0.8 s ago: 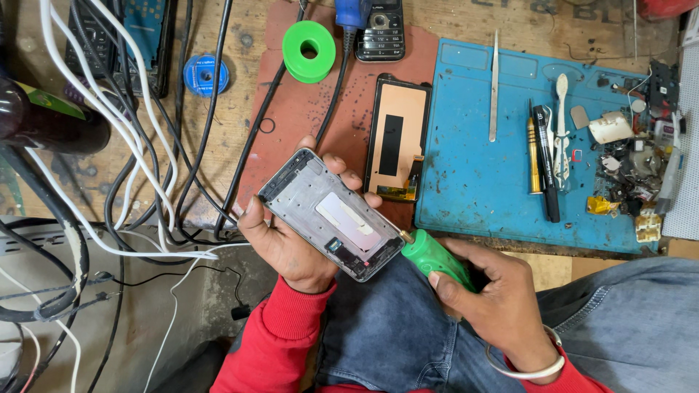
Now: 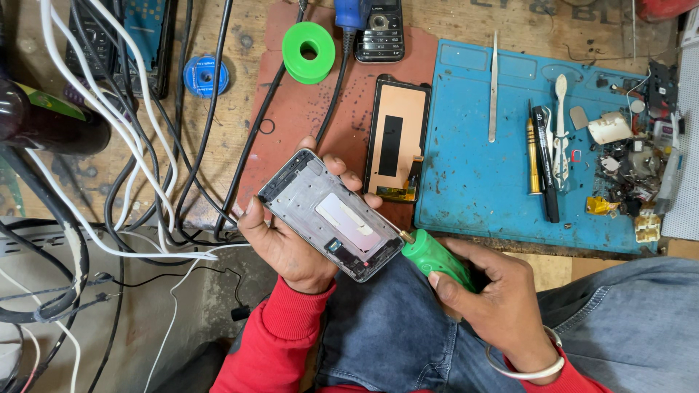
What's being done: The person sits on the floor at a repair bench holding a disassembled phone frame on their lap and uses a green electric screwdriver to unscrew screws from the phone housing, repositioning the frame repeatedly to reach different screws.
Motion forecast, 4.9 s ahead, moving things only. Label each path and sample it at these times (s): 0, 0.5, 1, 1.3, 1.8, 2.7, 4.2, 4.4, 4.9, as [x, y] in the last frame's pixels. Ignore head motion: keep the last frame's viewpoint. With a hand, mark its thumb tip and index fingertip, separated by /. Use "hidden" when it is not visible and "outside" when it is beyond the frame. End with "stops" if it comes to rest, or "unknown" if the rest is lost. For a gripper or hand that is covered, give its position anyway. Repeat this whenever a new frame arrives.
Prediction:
green electric screwdriver: [437, 262] [437, 261] [437, 261] [448, 264] [445, 263] [447, 261] [465, 268] stops
right hand: [436, 278]/[443, 245] [436, 279]/[439, 246] [437, 279]/[443, 247] [450, 283]/[448, 251] [444, 285]/[454, 248] [450, 279]/[455, 243] [472, 288]/[471, 254] stops

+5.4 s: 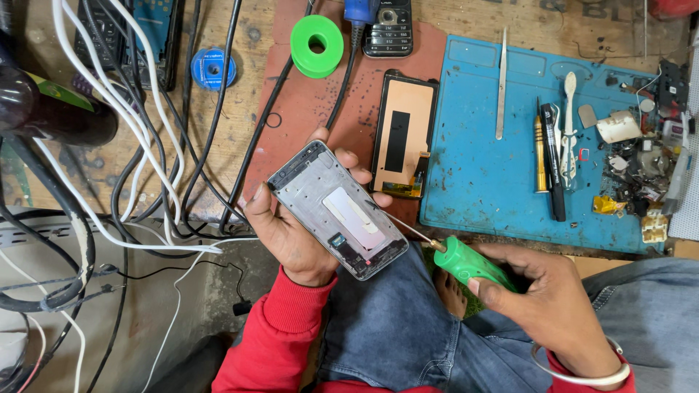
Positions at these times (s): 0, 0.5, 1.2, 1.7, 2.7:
grey phone frame: [337, 210] [335, 211] [334, 209] [342, 211] [352, 222]
green electric screwdriver: [470, 265] [483, 273] [486, 274] [475, 267] [470, 261]
left hand: [259, 183]/[321, 134] [253, 184]/[313, 128] [255, 181]/[316, 132] [268, 178]/[340, 138] [289, 176]/[374, 148]
right hand: [477, 288]/[473, 254] [485, 291]/[481, 263] [491, 292]/[489, 263] [482, 288]/[480, 254] [476, 280]/[477, 243]

